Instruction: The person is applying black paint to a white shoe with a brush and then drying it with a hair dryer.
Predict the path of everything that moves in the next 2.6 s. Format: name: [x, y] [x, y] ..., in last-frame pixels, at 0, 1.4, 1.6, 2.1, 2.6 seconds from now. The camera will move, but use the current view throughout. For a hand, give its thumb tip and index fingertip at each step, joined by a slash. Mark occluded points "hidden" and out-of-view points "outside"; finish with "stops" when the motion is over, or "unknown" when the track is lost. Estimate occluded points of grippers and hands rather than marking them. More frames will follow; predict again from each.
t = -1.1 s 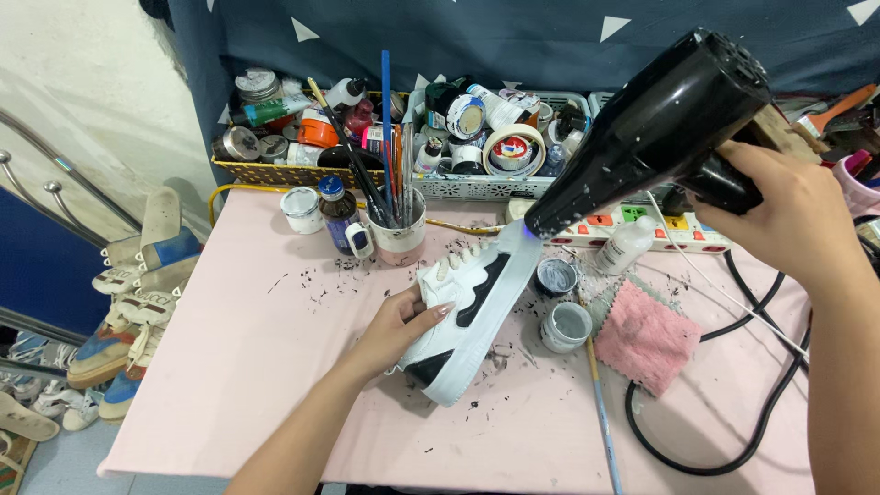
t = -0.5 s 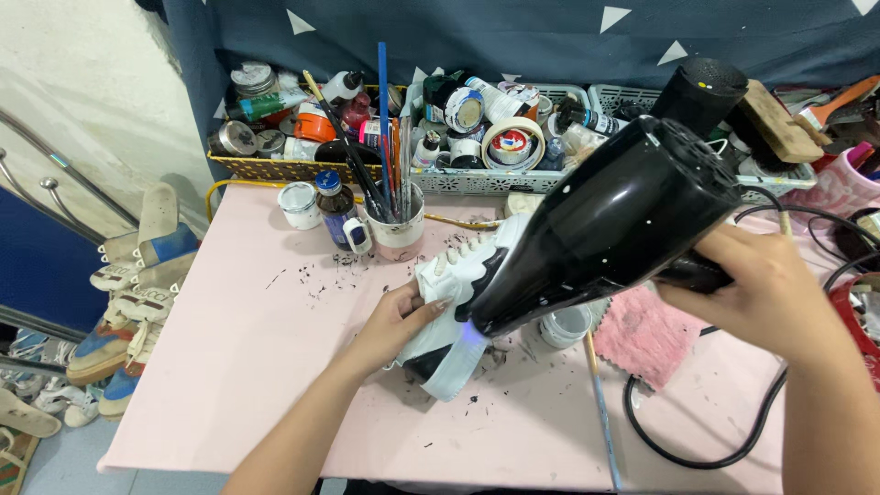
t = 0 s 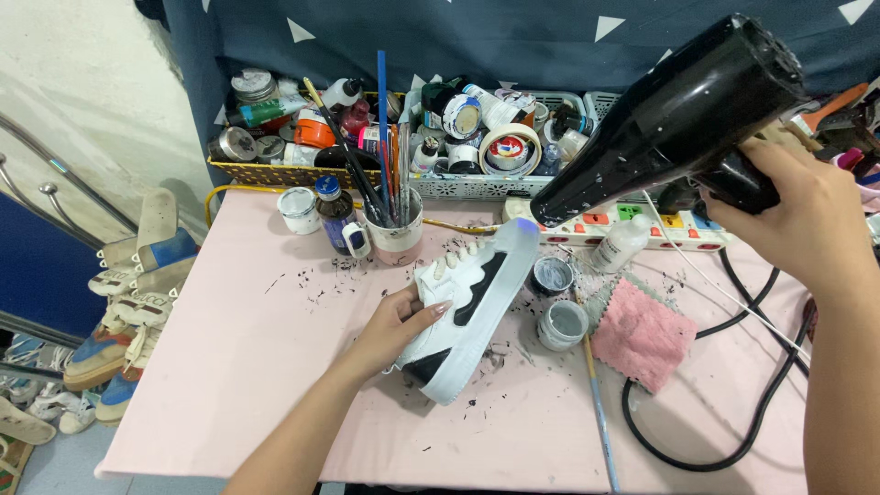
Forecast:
black hair dryer: [681, 121] [730, 274] [723, 300] [725, 319] [725, 319]
left hand: [444, 309]/[451, 290] [443, 306]/[448, 296] [444, 311]/[449, 297] [431, 305]/[436, 285] [401, 364]/[413, 331]
right hand: [714, 200]/[734, 150] [718, 337]/[736, 325] [710, 355]/[737, 338] [726, 357]/[759, 336] [605, 328]/[527, 323]

